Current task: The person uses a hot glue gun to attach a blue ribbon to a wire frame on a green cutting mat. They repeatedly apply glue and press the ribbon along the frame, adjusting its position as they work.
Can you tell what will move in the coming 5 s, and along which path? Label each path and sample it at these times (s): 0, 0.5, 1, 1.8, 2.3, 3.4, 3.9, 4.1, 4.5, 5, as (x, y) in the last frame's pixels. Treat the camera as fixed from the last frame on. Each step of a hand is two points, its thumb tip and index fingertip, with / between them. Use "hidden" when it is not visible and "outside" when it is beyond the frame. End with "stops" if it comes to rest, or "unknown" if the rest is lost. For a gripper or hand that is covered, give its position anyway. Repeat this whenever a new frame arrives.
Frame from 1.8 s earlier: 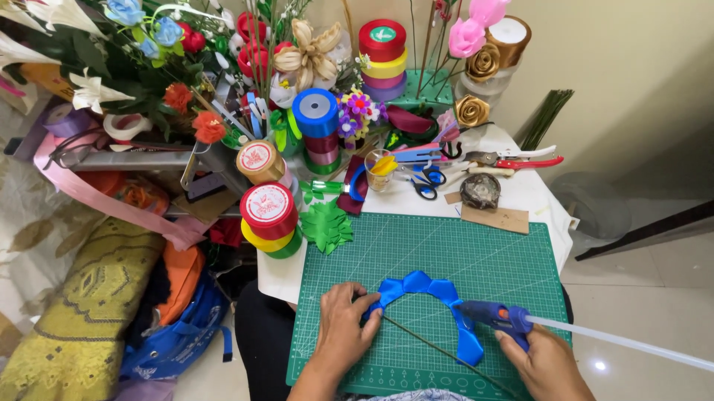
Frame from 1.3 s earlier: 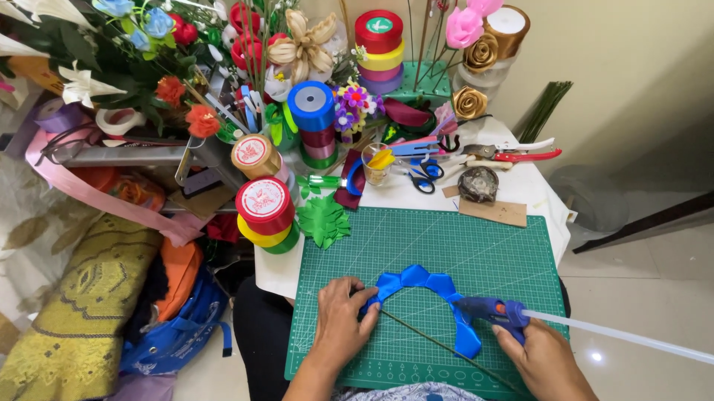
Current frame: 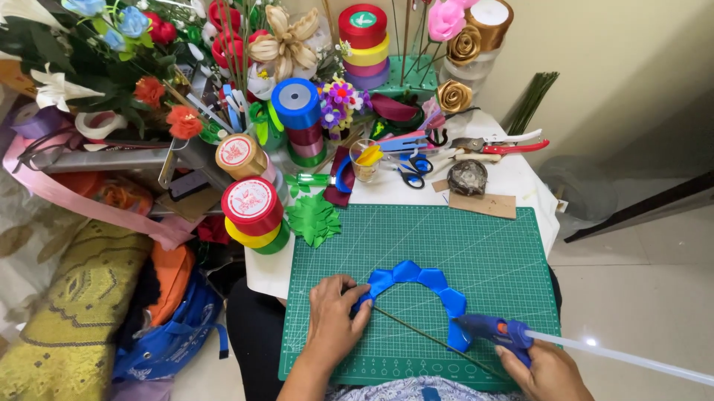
blue hot glue gun: (501, 332) (500, 337) (498, 353) (498, 323) (503, 306) (526, 221) stops
left hand: (370, 302)/(367, 286) (370, 302)/(367, 287) (369, 302)/(367, 286) (370, 302)/(367, 286) (368, 302)/(367, 286) (366, 303)/(365, 287) (370, 300)/(367, 288) (383, 259)/(378, 251) (401, 276)/(397, 262) (395, 267)/(394, 266)
right hand: (502, 352)/(510, 349) (499, 356)/(510, 356) (497, 371)/(510, 364) (496, 339)/(507, 348) (501, 325)/(503, 327) (540, 257)/(564, 250) (471, 362)/(472, 356) (472, 364)/(474, 359) (471, 369)/(473, 362) (472, 367)/(468, 354)

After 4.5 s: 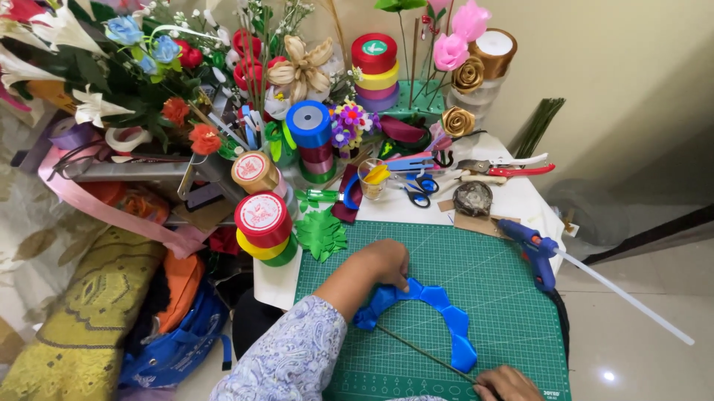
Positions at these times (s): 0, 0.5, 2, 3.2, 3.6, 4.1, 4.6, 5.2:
blue ribbon petal strip: (424, 293) (423, 288) (420, 283) (423, 279) (424, 278) (424, 277) (428, 273) (431, 268)
green wire stem: (435, 358) (434, 359) (440, 343) (442, 338) (444, 337) (444, 338) (449, 335) (456, 328)
left hand: (406, 292)/(402, 278) (400, 283)/(398, 282) (384, 285)/(391, 279) (384, 274)/(384, 277) (387, 271)/(380, 275) (414, 264)/(415, 264) (410, 267)/(414, 263) (411, 255)/(410, 256)
right hand: (475, 392)/(476, 384) (476, 390)/(472, 376) (484, 374)/(476, 367) (483, 374)/(475, 362) (484, 377)/(475, 363) (483, 377)/(476, 362) (486, 375)/(478, 363) (493, 370)/(484, 358)

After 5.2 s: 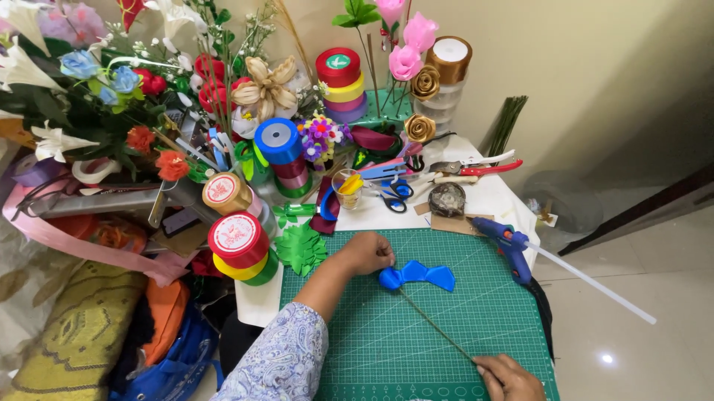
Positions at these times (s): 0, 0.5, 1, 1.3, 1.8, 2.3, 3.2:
blue ribbon petal strip: (413, 273) (416, 272) (411, 271) (411, 272) (416, 269) (418, 267) (428, 262)
green wire stem: (442, 331) (442, 332) (445, 330) (446, 333) (449, 325) (451, 322) (457, 321)
left hand: (393, 262)/(392, 263) (409, 266)/(407, 261) (405, 263)/(402, 264) (398, 263)/(396, 266) (404, 251)/(398, 254) (401, 277)/(404, 265) (419, 266)/(421, 258)

